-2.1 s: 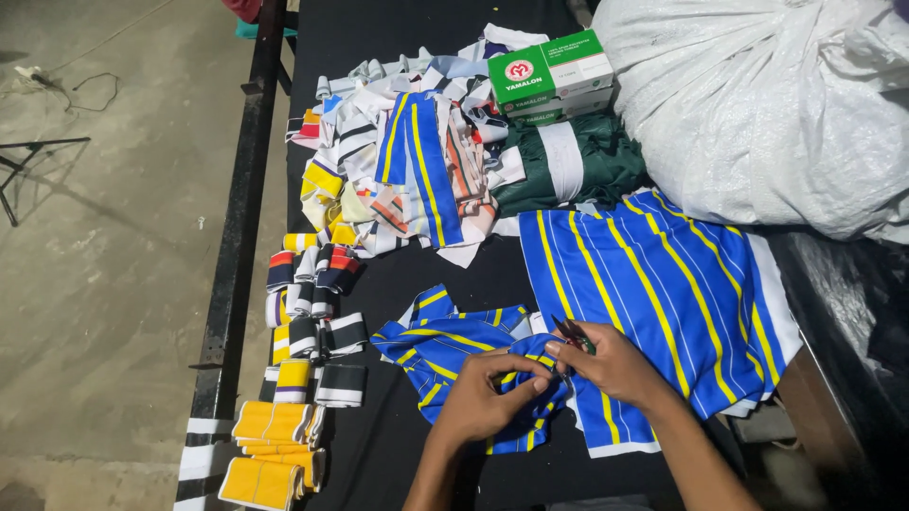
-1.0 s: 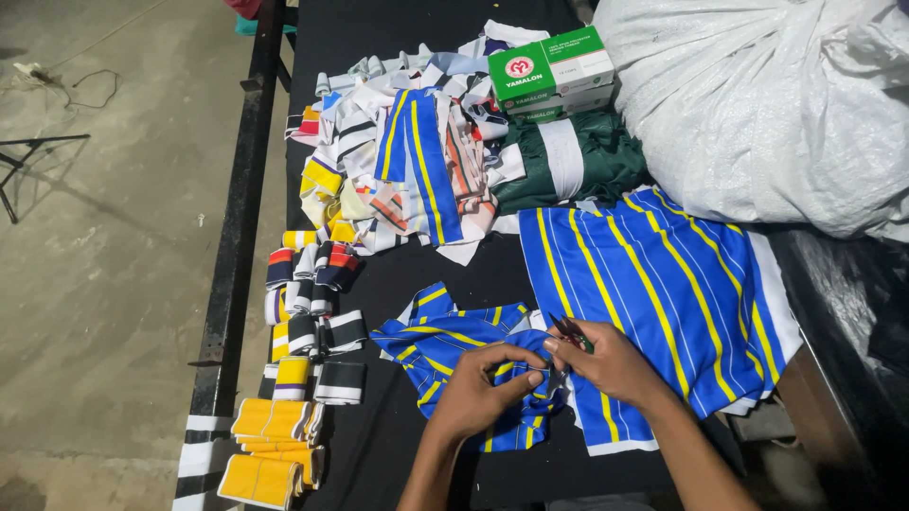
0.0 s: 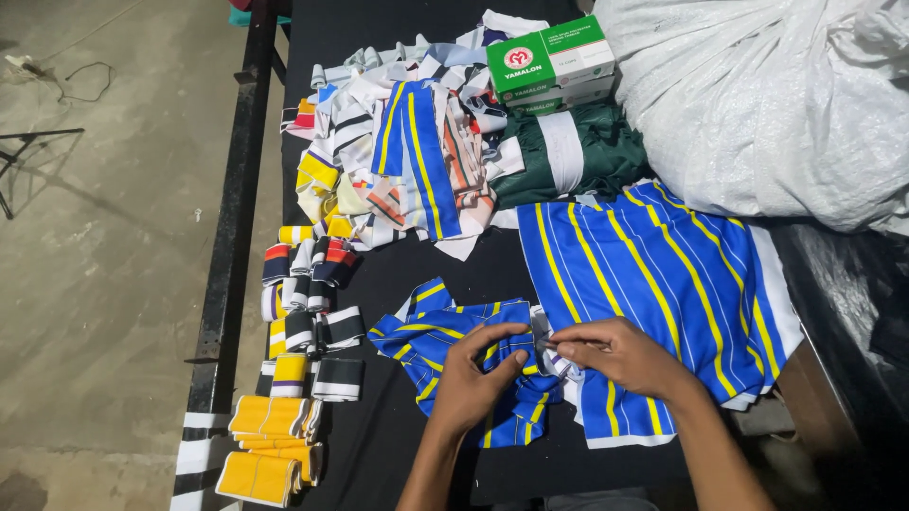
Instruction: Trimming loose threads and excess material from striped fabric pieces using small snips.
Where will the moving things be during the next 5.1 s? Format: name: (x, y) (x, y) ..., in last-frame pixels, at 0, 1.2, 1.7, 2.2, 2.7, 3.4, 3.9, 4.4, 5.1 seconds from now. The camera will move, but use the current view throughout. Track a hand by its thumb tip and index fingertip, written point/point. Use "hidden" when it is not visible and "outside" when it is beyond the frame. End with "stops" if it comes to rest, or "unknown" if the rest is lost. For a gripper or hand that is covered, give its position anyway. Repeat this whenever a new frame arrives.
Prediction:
left hand: (526, 353)/(529, 326) (531, 359)/(535, 332) (533, 361)/(540, 333) stops

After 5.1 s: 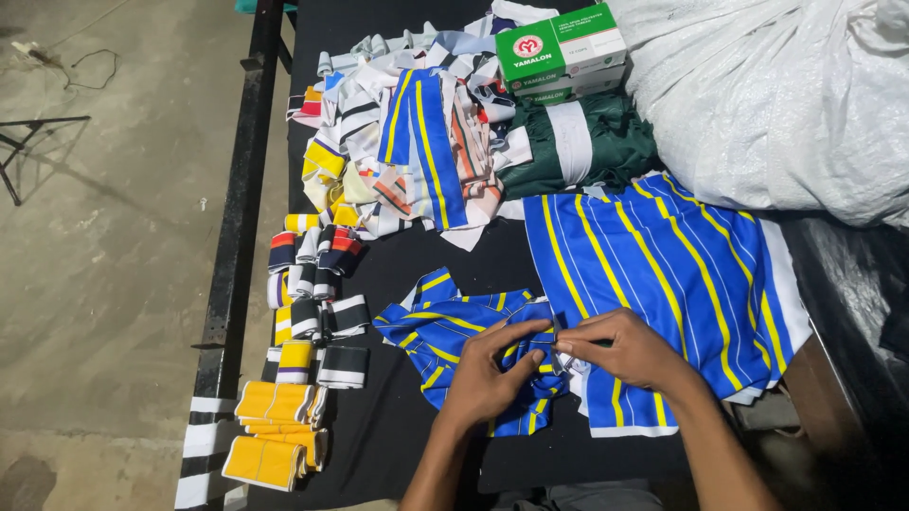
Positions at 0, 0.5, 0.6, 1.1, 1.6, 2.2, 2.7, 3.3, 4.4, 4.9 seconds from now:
right hand: (562, 351)/(552, 341) (558, 351)/(548, 345) (558, 351)/(548, 348) (562, 351)/(551, 343) (559, 359)/(550, 346) (558, 355)/(549, 352) (559, 357)/(553, 359) (558, 355)/(563, 368) (557, 356)/(580, 372) (557, 359)/(567, 373)

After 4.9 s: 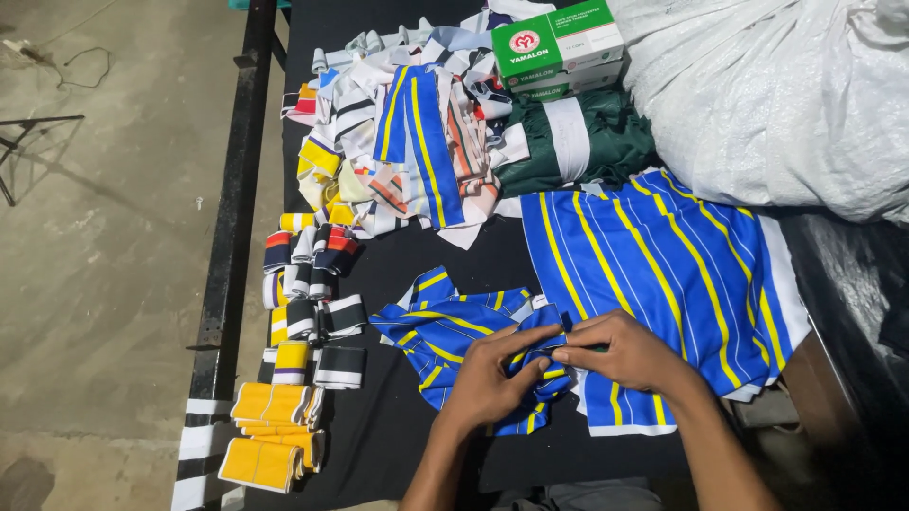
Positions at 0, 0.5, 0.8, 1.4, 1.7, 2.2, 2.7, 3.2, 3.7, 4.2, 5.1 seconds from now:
small razor blade: (565, 325) (566, 325) (565, 325) (568, 323) (568, 324) (555, 329) (548, 334) stops
left hand: (548, 361)/(558, 325) (549, 361)/(559, 327) (547, 360)/(557, 324) (547, 361)/(560, 326) (547, 361)/(560, 328) (548, 355)/(554, 322) (528, 335)/(544, 329) (539, 353)/(540, 326) (539, 351)/(545, 335) stops
right hand: (555, 359)/(566, 373) (555, 357)/(568, 374) (556, 354)/(584, 372) (554, 359)/(560, 372) (552, 359)/(558, 372) (560, 356)/(548, 348) stops

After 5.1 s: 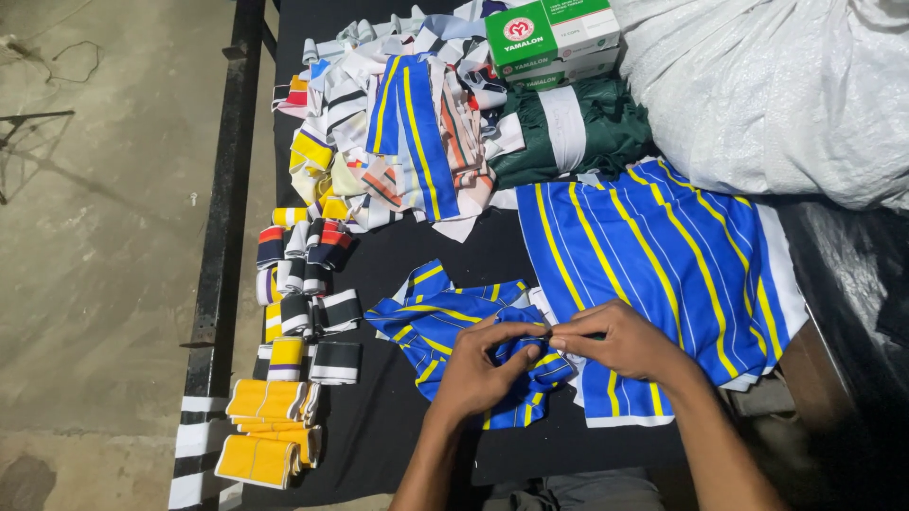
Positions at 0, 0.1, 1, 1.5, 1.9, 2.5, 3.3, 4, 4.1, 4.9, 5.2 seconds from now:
right hand: (555, 348)/(544, 338) (554, 348)/(544, 339) (553, 348)/(544, 346) (551, 349)/(551, 357) (554, 350)/(547, 350) (553, 350)/(563, 365) (551, 350)/(553, 360) (552, 349)/(558, 363) (552, 349)/(562, 364) (555, 344)/(543, 337) (558, 337)/(534, 331)

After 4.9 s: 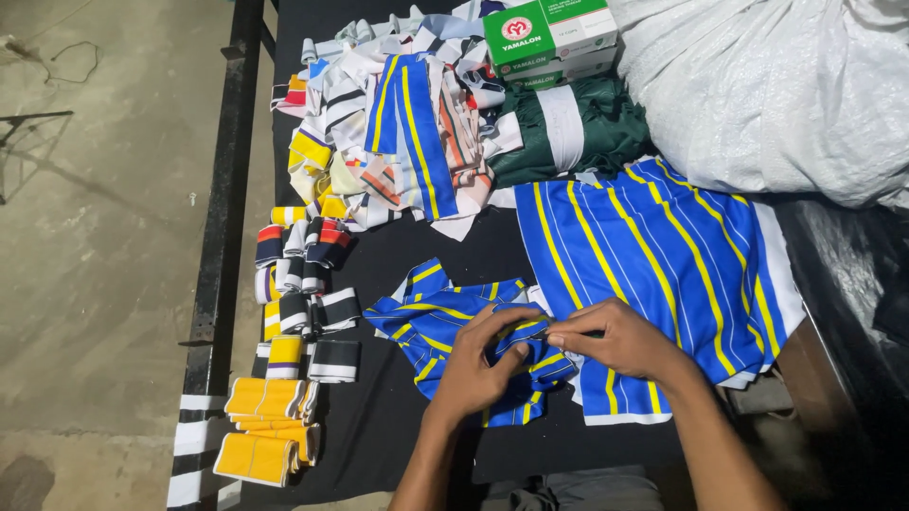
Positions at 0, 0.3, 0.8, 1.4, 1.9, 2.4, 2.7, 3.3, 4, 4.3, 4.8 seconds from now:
left hand: (525, 344)/(539, 315) (526, 337)/(535, 323) (533, 340)/(534, 326) (538, 353)/(543, 328) (536, 351)/(545, 326) (537, 352)/(546, 327) (539, 350)/(544, 328) stops
right hand: (553, 343)/(540, 335) (555, 335)/(531, 329) (556, 338)/(533, 330) (554, 341)/(529, 333) (554, 343)/(532, 338) (554, 345)/(531, 340) (552, 348)/(546, 353) (551, 349)/(547, 355) (551, 350)/(557, 364) stops

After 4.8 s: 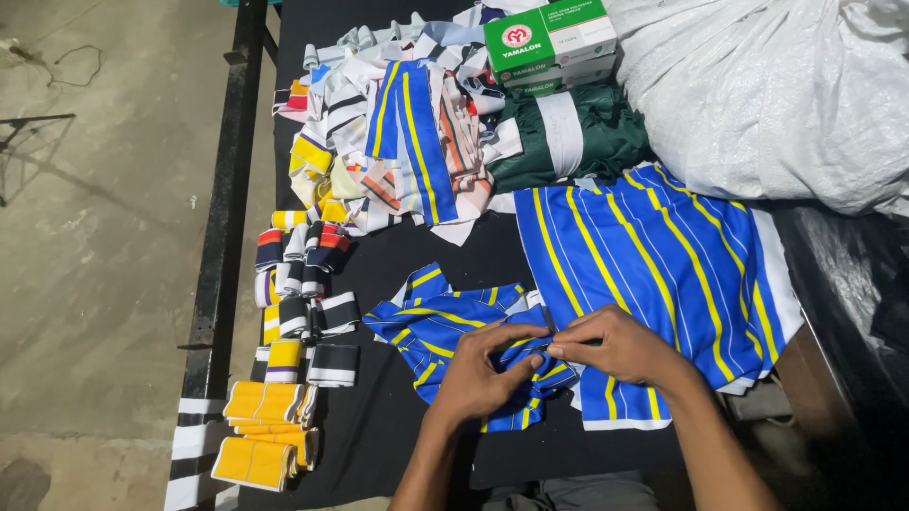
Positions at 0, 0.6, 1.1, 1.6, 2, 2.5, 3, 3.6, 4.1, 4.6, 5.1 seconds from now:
small thread snips: hidden hidden hidden hidden (606, 337) (597, 326) (600, 316) (595, 300) (605, 321) (582, 336) (579, 334)
left hand: (543, 357)/(547, 333) (544, 360)/(550, 330) (544, 361)/(550, 331) (535, 357)/(548, 326) (518, 352)/(521, 297) (524, 362)/(520, 331) (517, 348)/(490, 355) (513, 350)/(547, 363) (542, 355)/(540, 328) stops
right hand: (550, 354)/(552, 366) (549, 354)/(557, 369) (547, 355)/(559, 370) (548, 354)/(569, 372) (575, 353)/(555, 346) (567, 346)/(566, 342) (573, 338)/(565, 335) (571, 319)/(558, 300) (572, 322)/(553, 307) (572, 344)/(554, 341) (570, 343)/(553, 342)

